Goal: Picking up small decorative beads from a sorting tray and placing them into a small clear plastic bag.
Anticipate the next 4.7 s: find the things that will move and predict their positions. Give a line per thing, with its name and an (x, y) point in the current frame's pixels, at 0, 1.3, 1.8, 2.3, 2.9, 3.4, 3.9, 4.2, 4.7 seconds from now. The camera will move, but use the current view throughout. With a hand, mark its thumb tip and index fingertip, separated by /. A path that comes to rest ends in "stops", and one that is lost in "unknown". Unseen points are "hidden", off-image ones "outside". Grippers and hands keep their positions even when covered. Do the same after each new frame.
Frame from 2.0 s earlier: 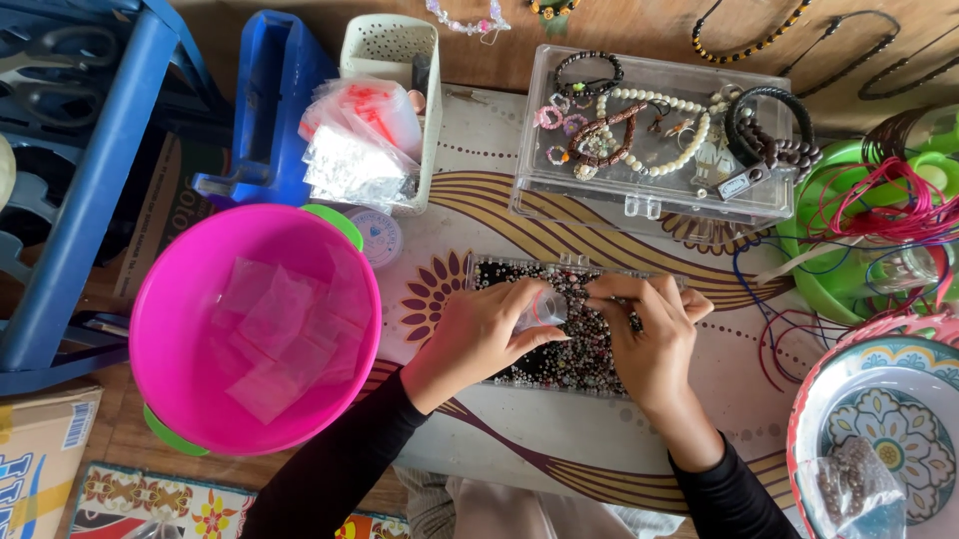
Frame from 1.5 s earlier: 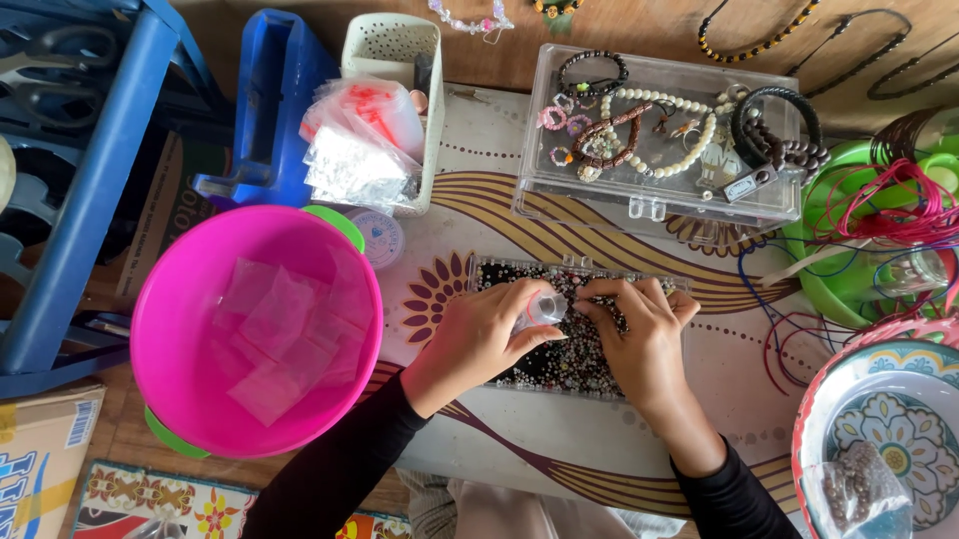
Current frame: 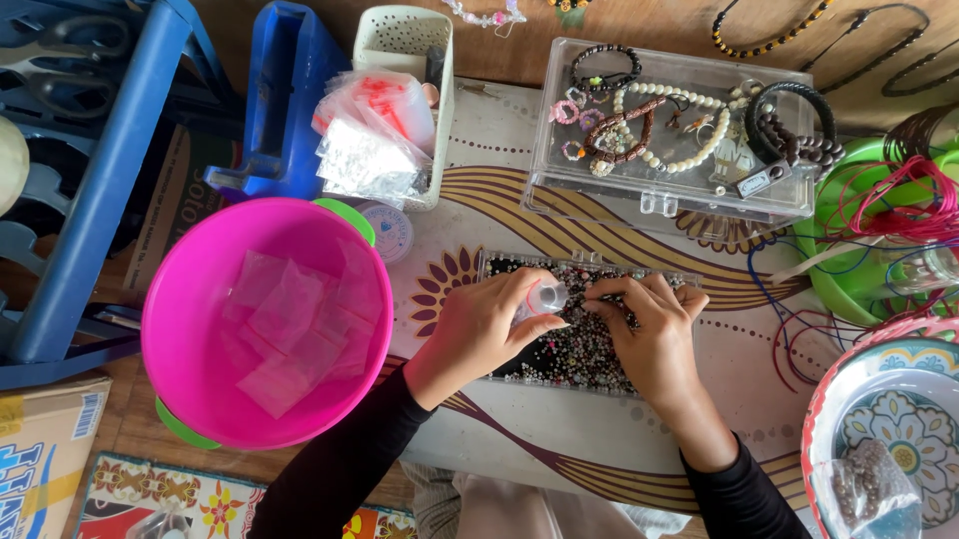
small clear zip bag of beads: (541, 298) (535, 291) (552, 315) (554, 296) (550, 319) (548, 311) (570, 319) stops
left hand: (565, 321)/(551, 280) (563, 323)/(547, 259) (541, 346)/(568, 272) (586, 345)/(571, 258) (568, 310)/(572, 296) (550, 292)/(603, 286) (578, 331)/(623, 296) (561, 311)/(601, 250) (557, 310)/(608, 275)
right hand: (589, 296)/(596, 295) (577, 300)/(584, 295) (607, 333)/(615, 324) (595, 329)/(591, 300) (557, 360)/(567, 326) (563, 345)/(563, 337) (594, 330)/(595, 324) (604, 319)/(600, 297) (588, 334)/(587, 326)

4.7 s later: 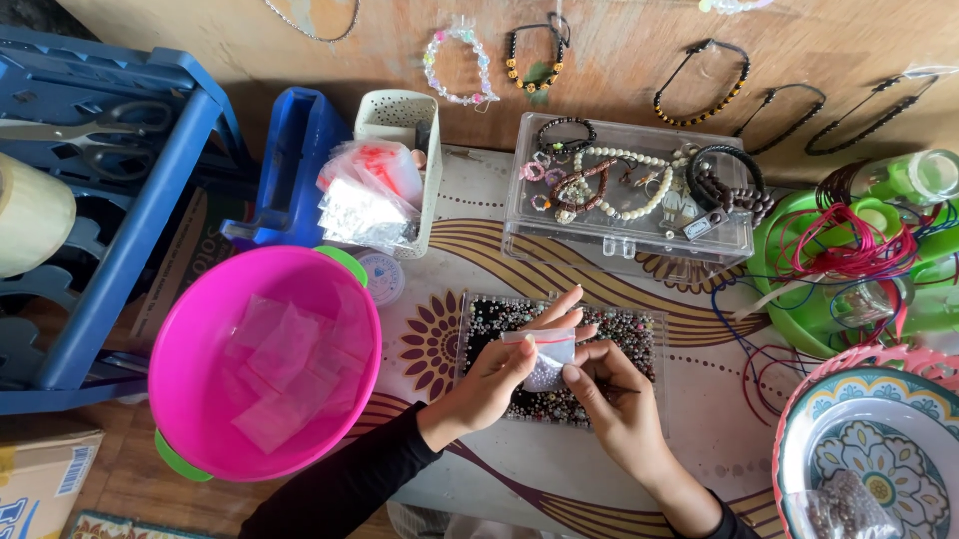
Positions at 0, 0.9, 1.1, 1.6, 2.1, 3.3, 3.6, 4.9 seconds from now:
small clear zip bag of beads: (544, 358) (522, 347) (467, 307) (483, 307) (482, 315) (495, 318) (513, 332) (513, 329)
left hand: (534, 349)/(580, 318) (518, 341)/(556, 301) (465, 290)/(488, 272) (447, 304)/(490, 245) (462, 310)/(486, 251) (499, 327)/(514, 284) (538, 355)/(538, 314) (536, 349)/(534, 305)
right hand: (570, 376)/(569, 368) (666, 335)/(657, 334) (611, 346)/(615, 336) (537, 345)/(538, 333) (544, 328)/(542, 322) (535, 346)/(534, 338) (588, 316)/(591, 319) (576, 321)/(582, 326)

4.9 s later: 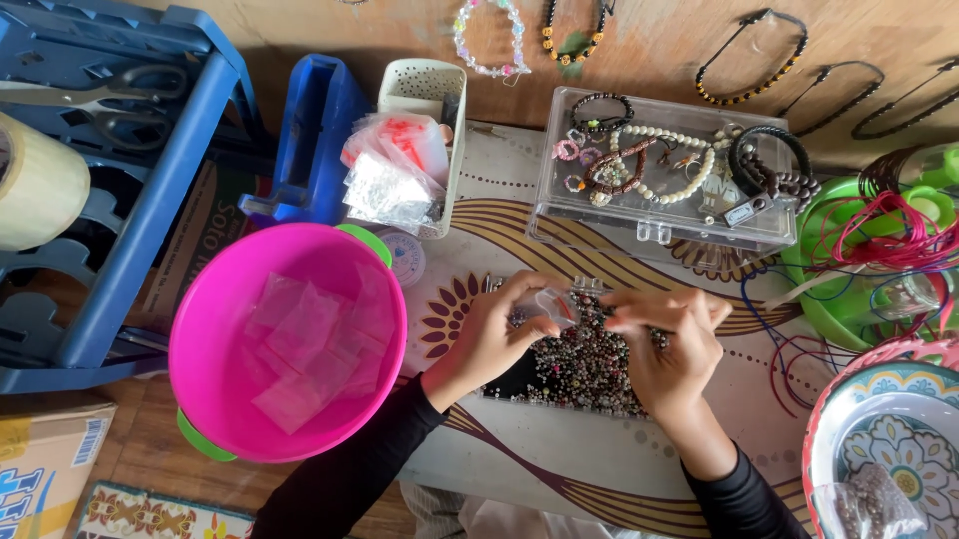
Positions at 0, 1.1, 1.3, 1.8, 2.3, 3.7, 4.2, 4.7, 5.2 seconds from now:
left hand: (567, 331)/(565, 286) (579, 336)/(572, 289) (579, 335)/(571, 288) (581, 331)/(574, 283) (571, 323)/(564, 281) (556, 314)/(552, 277) (556, 314)/(553, 278) (578, 341)/(573, 280) (575, 338)/(570, 275)
right hand: (610, 303)/(616, 309) (597, 315)/(609, 318) (597, 297)/(612, 299) (588, 304)/(601, 306) (585, 304)/(599, 301) (571, 327)/(575, 326) (567, 326)/(578, 325) (608, 314)/(621, 315) (588, 313)/(601, 316)

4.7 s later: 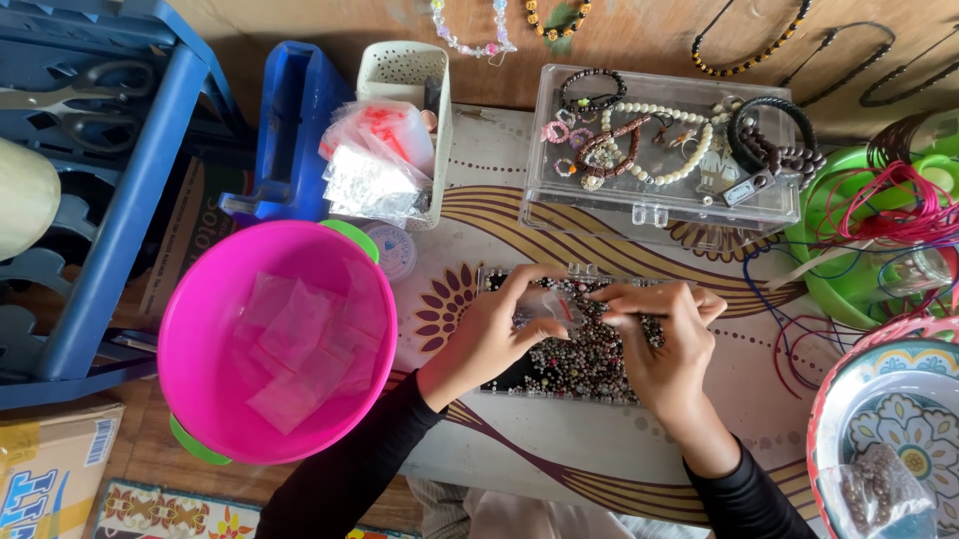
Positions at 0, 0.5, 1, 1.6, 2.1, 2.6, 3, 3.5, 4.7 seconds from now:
left hand: (569, 332)/(563, 268) (566, 328)/(559, 263) (569, 334)/(563, 264) (568, 329)/(561, 263) (568, 336)/(561, 268) (565, 323)/(549, 254) (564, 322)/(551, 256) (562, 327)/(547, 248) (572, 329)/(548, 237)
right hand: (600, 302)/(613, 303) (581, 301)/(594, 303) (599, 312)/(613, 313) (576, 306)/(585, 309) (598, 314)/(609, 314) (575, 311)/(584, 309) (574, 312)/(586, 312) (580, 311)/(595, 309) (625, 298)/(630, 302)

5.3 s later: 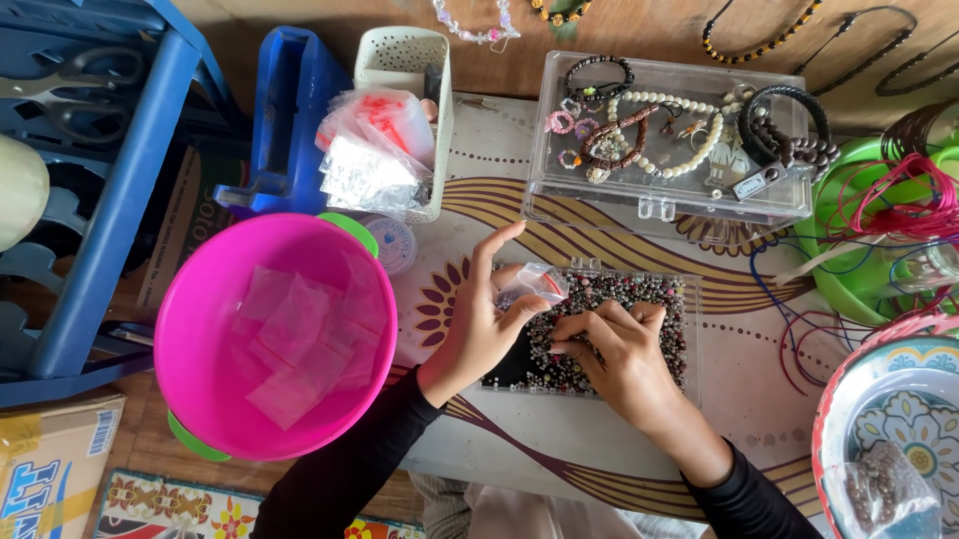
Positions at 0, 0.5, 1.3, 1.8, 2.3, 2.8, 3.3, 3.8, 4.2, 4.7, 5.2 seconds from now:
small clear zip bag of beads: (532, 286) (547, 310) (548, 310) (538, 296) (540, 301) (542, 305) (539, 303) (543, 303) (543, 302) (548, 313) (546, 305)
left hand: (550, 299)/(518, 215) (578, 332)/(556, 237) (573, 332)/(557, 246) (559, 309)/(537, 227) (564, 316)/(544, 231) (570, 320)/(557, 236) (562, 317)/(547, 232) (565, 324)/(544, 247) (565, 325)/(546, 247) (574, 333)/(563, 249) (572, 323)/(553, 234)
right hand: (546, 341)/(561, 336) (606, 314)/(620, 312) (610, 312)/(619, 314) (554, 344)/(569, 336) (560, 337)/(577, 331) (604, 314)/(615, 315) (578, 329)/(584, 321) (571, 340)/(576, 331) (567, 347)/(570, 338) (639, 308)/(640, 317) (596, 324)/(602, 319)

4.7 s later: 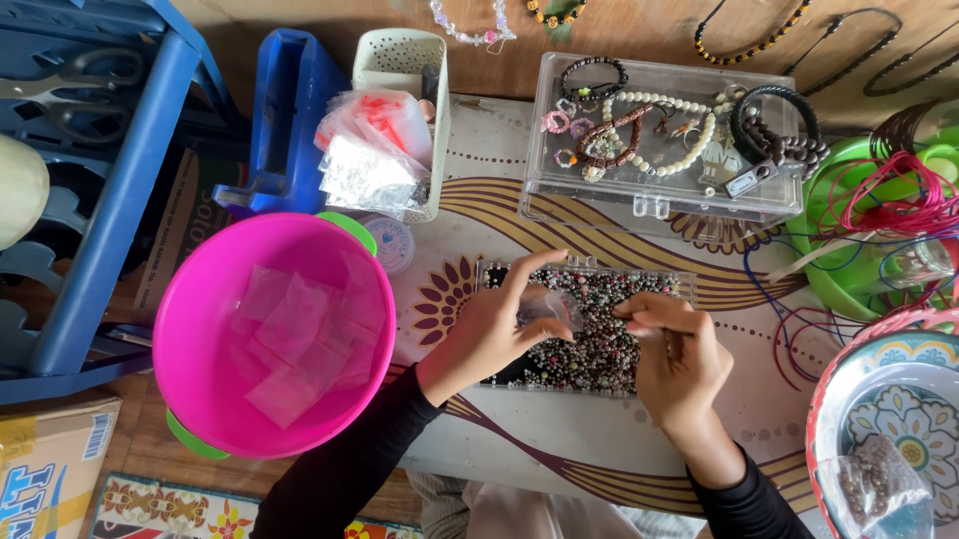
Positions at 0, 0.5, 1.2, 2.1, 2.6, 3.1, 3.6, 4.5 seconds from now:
small clear zip bag of beads: (545, 310) (544, 302) (539, 296) (550, 315) (543, 305) (542, 303) (537, 302) (535, 293)
left hand: (571, 330)/(560, 247) (570, 319)/(550, 232) (558, 314)/(541, 233) (571, 340)/(565, 250) (568, 324)/(552, 233) (564, 324)/(548, 237) (563, 321)/(545, 235) (556, 310)/(531, 231)
right hand: (636, 305)/(637, 314) (594, 321)/(599, 316) (564, 341)/(556, 338) (625, 313)/(620, 321) (588, 313)/(593, 310) (572, 326)/(576, 327) (569, 327)/(568, 325) (582, 315)/(578, 313)

